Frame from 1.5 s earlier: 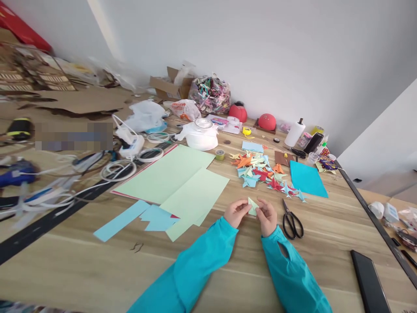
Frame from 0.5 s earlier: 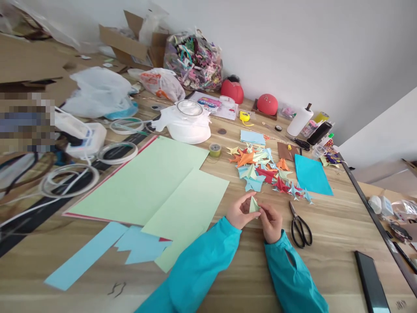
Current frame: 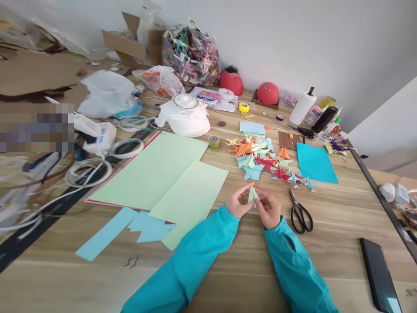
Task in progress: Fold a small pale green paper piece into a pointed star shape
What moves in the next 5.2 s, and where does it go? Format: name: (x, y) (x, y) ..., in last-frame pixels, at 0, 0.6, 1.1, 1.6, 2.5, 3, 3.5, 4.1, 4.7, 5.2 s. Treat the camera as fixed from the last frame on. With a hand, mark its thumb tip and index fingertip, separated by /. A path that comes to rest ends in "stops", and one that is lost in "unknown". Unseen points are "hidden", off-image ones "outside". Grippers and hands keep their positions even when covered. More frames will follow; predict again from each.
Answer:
left hand: (257, 202)/(256, 183) (253, 193)/(255, 186) (257, 196)/(257, 197) (256, 194)/(256, 198) (257, 196)/(256, 198) (257, 196)/(256, 199) (258, 199)/(257, 198) (258, 202)/(259, 197) (257, 197)/(259, 194) (257, 193)/(258, 191)
right hand: (257, 201)/(258, 193) (261, 200)/(257, 196) (259, 199)/(258, 199) (257, 200)/(257, 199) (259, 199)/(261, 200) (259, 199)/(261, 201) (259, 198)/(261, 197) (260, 197)/(262, 201) (259, 198)/(260, 194) (261, 195)/(261, 195)

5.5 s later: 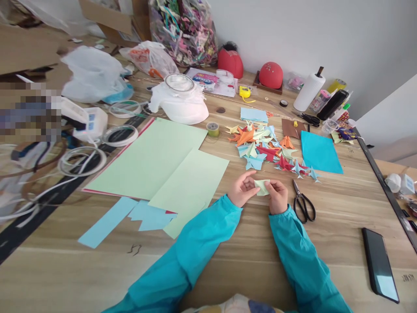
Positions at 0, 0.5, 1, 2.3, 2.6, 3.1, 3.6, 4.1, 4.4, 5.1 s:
left hand: (261, 189)/(258, 171) (259, 185)/(256, 176) (259, 188)/(257, 177) (257, 188)/(258, 181) (259, 188)/(262, 184) (261, 189)/(261, 187) (256, 180)/(255, 181) (261, 191)/(261, 180) (260, 188)/(260, 178) (258, 187)/(261, 182)
right hand: (266, 183)/(266, 183) (266, 184)/(269, 178) (260, 192)/(261, 191) (265, 187)/(265, 186) (270, 185)/(270, 183) (270, 184)/(269, 182) (262, 190)/(264, 182) (270, 184)/(269, 182) (265, 188)/(267, 182) (263, 189)/(261, 184)

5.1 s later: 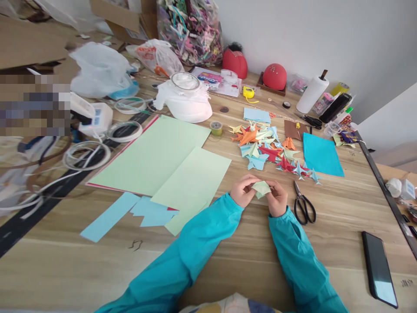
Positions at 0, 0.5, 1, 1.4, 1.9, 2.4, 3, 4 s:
small pale green folded paper: (261, 189) (260, 188) (262, 188) (262, 188) (261, 192) (260, 195) (258, 197) (260, 190)
left hand: (260, 187)/(263, 182) (257, 183)/(263, 180) (259, 185)/(262, 182) (258, 186)/(262, 183) (261, 187)/(262, 185) (262, 186)/(265, 183) (263, 187)/(265, 185) (254, 174)/(260, 176)
right hand: (264, 189)/(263, 184) (264, 189)/(263, 183) (267, 186)/(265, 184) (266, 187)/(264, 184) (263, 188)/(262, 185) (259, 189)/(256, 188) (257, 190)/(256, 193) (260, 187)/(258, 189)

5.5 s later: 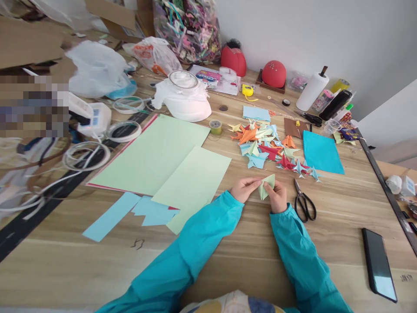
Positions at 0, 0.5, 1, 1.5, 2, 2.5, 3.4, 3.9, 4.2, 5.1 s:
left hand: (263, 182)/(266, 179) (263, 184)/(262, 182) (262, 183)/(259, 182) (262, 185)/(262, 182) (264, 189)/(264, 187) (264, 191)/(266, 188) (266, 192)/(267, 187) (260, 188)/(264, 184) (257, 187)/(263, 183) (257, 191)/(263, 184)

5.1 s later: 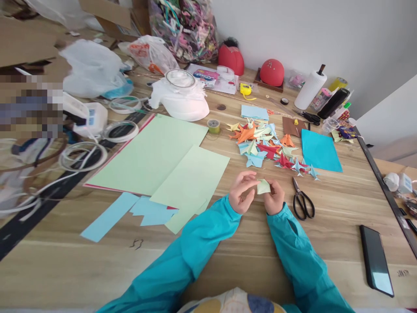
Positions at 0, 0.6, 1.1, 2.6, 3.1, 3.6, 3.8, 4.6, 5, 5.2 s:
small pale green folded paper: (263, 187) (262, 197) (259, 198) (256, 193) (257, 193) (260, 192) (257, 191) (262, 188) (260, 184) (259, 183)
left hand: (255, 190)/(261, 182) (261, 191)/(268, 187) (258, 186)/(263, 187) (256, 179)/(254, 185) (249, 176)/(254, 182) (259, 185)/(261, 184) (256, 181)/(257, 181) (261, 184)/(262, 180) (259, 181)/(258, 177) (258, 180)/(257, 175)
right hand: (263, 189)/(262, 183) (257, 190)/(258, 191) (255, 192)/(256, 193) (255, 192)/(256, 193) (256, 190)/(256, 191) (257, 187)/(259, 191) (256, 189)/(257, 191) (260, 185)/(262, 188) (269, 180)/(262, 185) (268, 181)/(262, 183)

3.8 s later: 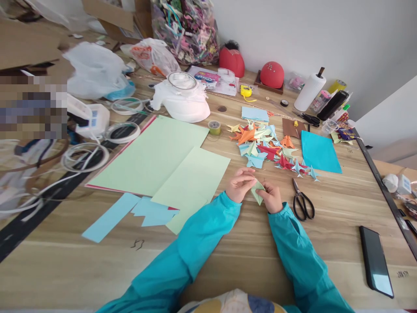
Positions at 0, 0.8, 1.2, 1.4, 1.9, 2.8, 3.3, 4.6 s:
small pale green folded paper: (257, 192) (263, 189) (261, 185) (260, 183) (259, 184) (258, 186) (259, 187) (256, 195)
right hand: (256, 190)/(258, 192) (261, 186)/(263, 189) (270, 181)/(262, 185) (268, 182)/(263, 184) (265, 184)/(261, 185) (261, 186)/(261, 188) (261, 185)/(261, 184) (255, 193)/(256, 191)

